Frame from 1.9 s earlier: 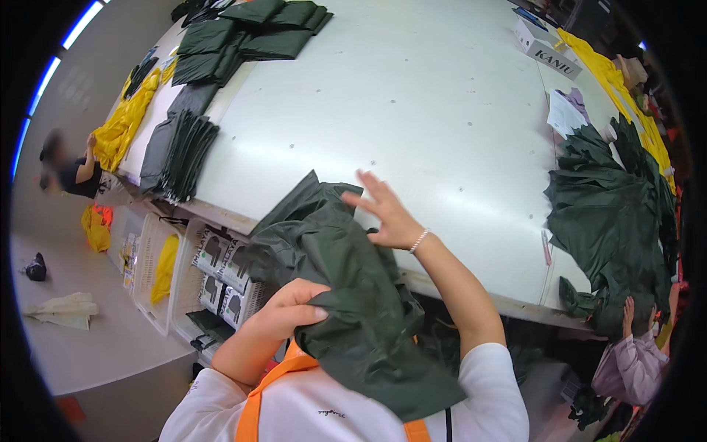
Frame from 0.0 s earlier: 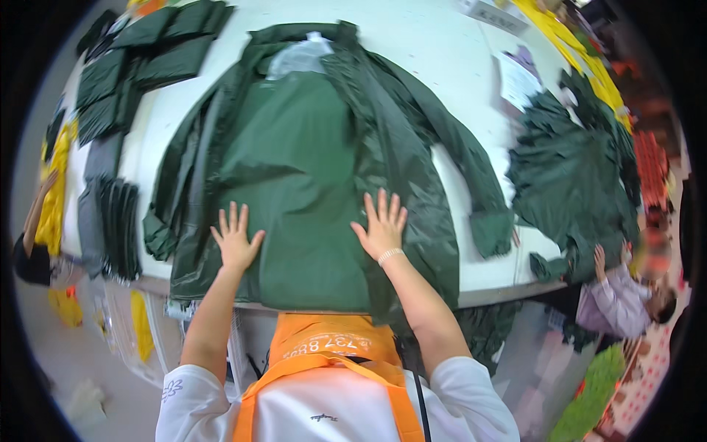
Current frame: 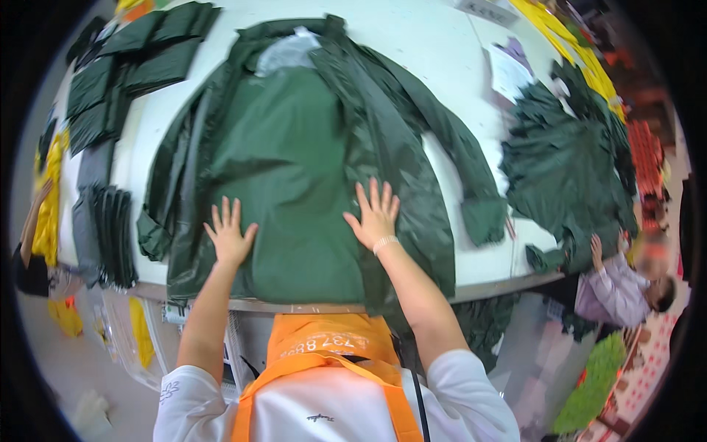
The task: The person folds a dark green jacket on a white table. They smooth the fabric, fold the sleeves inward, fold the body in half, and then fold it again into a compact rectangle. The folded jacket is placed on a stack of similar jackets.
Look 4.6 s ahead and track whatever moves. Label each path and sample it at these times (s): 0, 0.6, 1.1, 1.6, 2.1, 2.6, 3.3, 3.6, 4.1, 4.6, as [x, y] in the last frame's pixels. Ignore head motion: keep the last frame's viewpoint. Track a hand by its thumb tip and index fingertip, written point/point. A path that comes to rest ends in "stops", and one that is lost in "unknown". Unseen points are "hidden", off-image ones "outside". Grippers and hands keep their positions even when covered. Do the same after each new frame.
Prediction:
dark green jacket: [300, 177] [294, 182] [293, 183] [285, 181] [284, 181] [285, 179] [305, 155] [298, 163] [313, 168] [302, 169]
small thread snips: [509, 229] [507, 223] [435, 239] [231, 273] [227, 279] [230, 283] [292, 268] [247, 256] [221, 228] [214, 245]
left hand: [253, 228]/[235, 201] [183, 271]/[188, 276] [208, 267]/[212, 274] [216, 282]/[223, 283] [213, 275]/[220, 278] [217, 278]/[224, 279] [160, 227]/[159, 234] [166, 225]/[156, 221] [195, 267]/[186, 233] [184, 261]/[183, 248]
right hand: [350, 214]/[363, 187] [506, 226]/[508, 224] [399, 225]/[397, 220] [229, 281]/[233, 280] [238, 277]/[242, 265] [233, 280]/[237, 268] [298, 266]/[301, 252] [249, 244]/[252, 231] [227, 229]/[232, 220] [224, 246]/[220, 223]

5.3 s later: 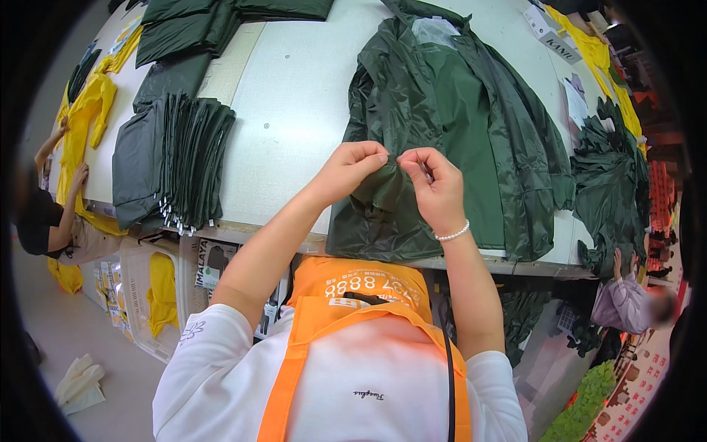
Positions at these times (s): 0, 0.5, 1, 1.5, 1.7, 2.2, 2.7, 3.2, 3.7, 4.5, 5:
dark green jacket: [447, 138] [447, 140] [445, 138] [446, 139] [447, 139] [447, 140] [450, 143] [453, 144] [451, 148] [457, 155] [467, 160]
small thread snips: [424, 170] [418, 157] [408, 162] [425, 167] [421, 166] [365, 204] [466, 178] [473, 218] [457, 235] [403, 197] [468, 218]
left hand: [383, 161]/[386, 164] [383, 158]/[380, 158] [387, 157]/[386, 158] [376, 148]/[377, 149] [369, 137]/[376, 132] [340, 124]/[336, 121] [360, 167]/[363, 152] [337, 177]/[338, 168] [362, 183]/[358, 183] [363, 211]/[378, 197] [229, 193]/[231, 188]
right hand: [402, 166]/[407, 162] [414, 157]/[415, 154] [401, 165]/[410, 157] [404, 175]/[410, 162] [403, 176]/[409, 165] [353, 199]/[371, 196] [440, 185]/[437, 179] [460, 202]/[470, 212] [443, 224]/[453, 230] [402, 201]/[408, 192] [460, 223]/[464, 214]

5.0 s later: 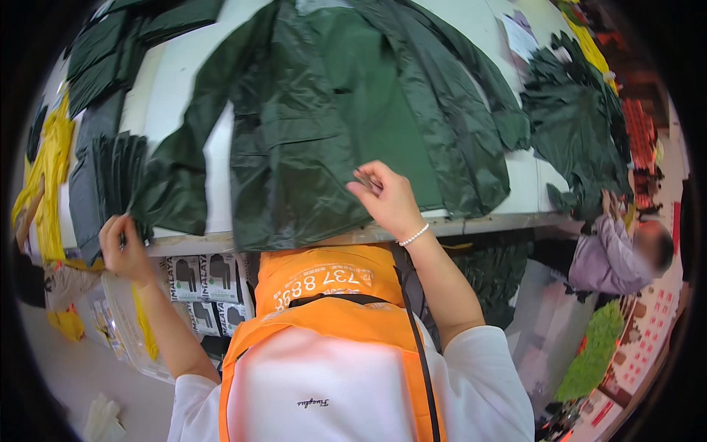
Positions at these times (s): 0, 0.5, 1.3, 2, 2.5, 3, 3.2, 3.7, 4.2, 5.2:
dark green jacket: [359, 116] [405, 122] [369, 114] [356, 167] stops
small thread snips: [368, 181] [482, 213] [486, 174] hidden hidden hidden hidden hidden hidden [426, 337]
left hand: [129, 218]/[127, 214] [393, 201]/[394, 184] [446, 165]/[442, 155] [373, 347]/[368, 354] [312, 370]/[301, 372] [356, 373]/[348, 358] [347, 379]/[345, 367] [372, 381]/[375, 373] [371, 382]/[371, 371] [336, 379]/[319, 355]
right hand: [357, 189]/[362, 178] [484, 209]/[480, 198] [474, 181]/[474, 184] [379, 292]/[372, 288] [377, 373]/[368, 370] [364, 390]/[363, 388] [373, 402]/[380, 400] [404, 381]/[397, 377] [398, 368]/[395, 365] [418, 332]/[412, 332]

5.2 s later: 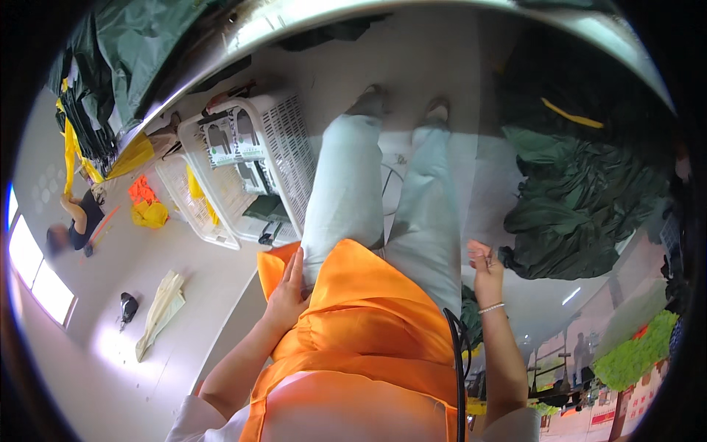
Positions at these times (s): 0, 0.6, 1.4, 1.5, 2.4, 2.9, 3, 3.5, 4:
dark green jacket: [144, 39] [144, 39] [144, 39] outside hidden hidden hidden hidden hidden
small thread snips: [486, 262] [457, 259] hidden hidden hidden hidden hidden hidden hidden
left hand: [314, 289]/[298, 249] [302, 254]/[304, 246] outside/[353, 2] outside unknown
right hand: [476, 248]/[469, 242] [451, 260]/[449, 251] unknown

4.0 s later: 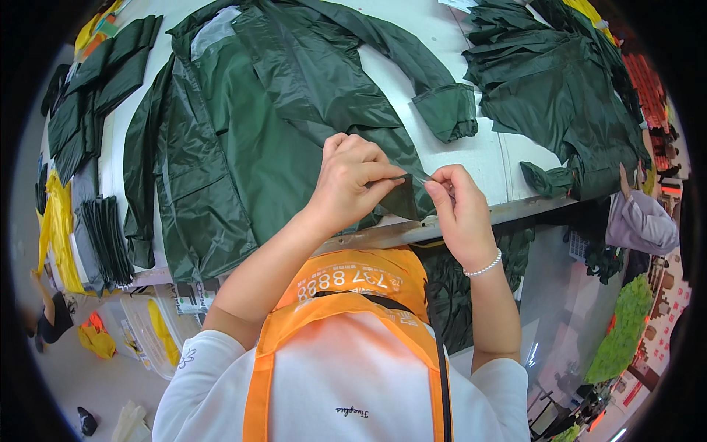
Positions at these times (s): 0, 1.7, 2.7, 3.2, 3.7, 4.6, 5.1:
dark green jacket: [267, 133] [271, 132] [284, 121] [277, 128] [281, 122] [308, 113] [313, 112]
small thread snips: [439, 185] [429, 139] [436, 100] [460, 102] [471, 120] [499, 159] [472, 143]
left hand: [388, 182]/[394, 176] [363, 165]/[346, 140] [384, 173]/[375, 92] [435, 139]/[424, 123] [432, 164]/[417, 155] [421, 137]/[416, 135] [431, 150]/[437, 142]
right hand: [429, 185]/[437, 184] [400, 146]/[399, 116] [416, 122]/[408, 112] [439, 101]/[444, 104] [452, 118]/[457, 114] [474, 148]/[483, 145] [466, 149]/[464, 143]

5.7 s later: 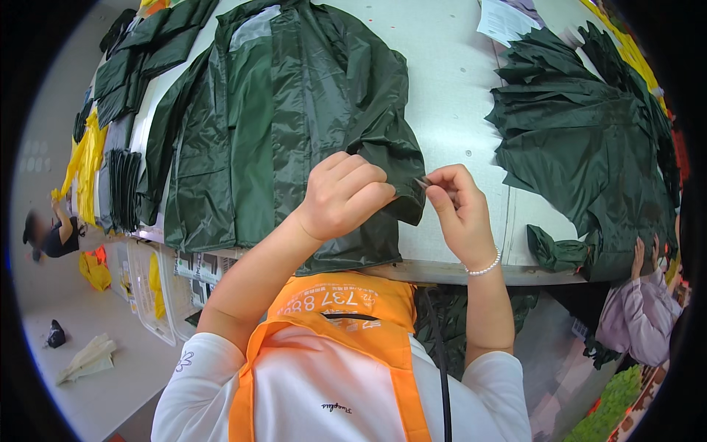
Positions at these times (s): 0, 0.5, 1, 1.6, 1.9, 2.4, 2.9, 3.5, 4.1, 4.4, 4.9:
dark green jacket: [274, 133] [269, 149] [266, 155] [199, 177] [218, 170] [246, 171] [241, 174] [239, 181] stops
small thread snips: [433, 188] [464, 217] [493, 190] [487, 213] [484, 225] stops
left hand: [386, 195]/[386, 189] [275, 220]/[265, 210] [224, 236]/[234, 236] [119, 210]/[116, 211] [218, 237]/[224, 227] [257, 233]/[270, 239] [255, 230]/[269, 239] [246, 250]/[253, 250] [246, 260]/[250, 262] [253, 264]/[261, 267] [260, 294]/[261, 297]
right hand: [423, 191]/[429, 186] [462, 222]/[462, 209] [489, 188]/[497, 177] [390, 199]/[391, 190] [246, 239]/[244, 228] [279, 241]/[291, 244] [263, 256]/[263, 260] [254, 259]/[255, 262] [251, 261]/[253, 262] [254, 266]/[256, 267] [245, 140]/[248, 137]

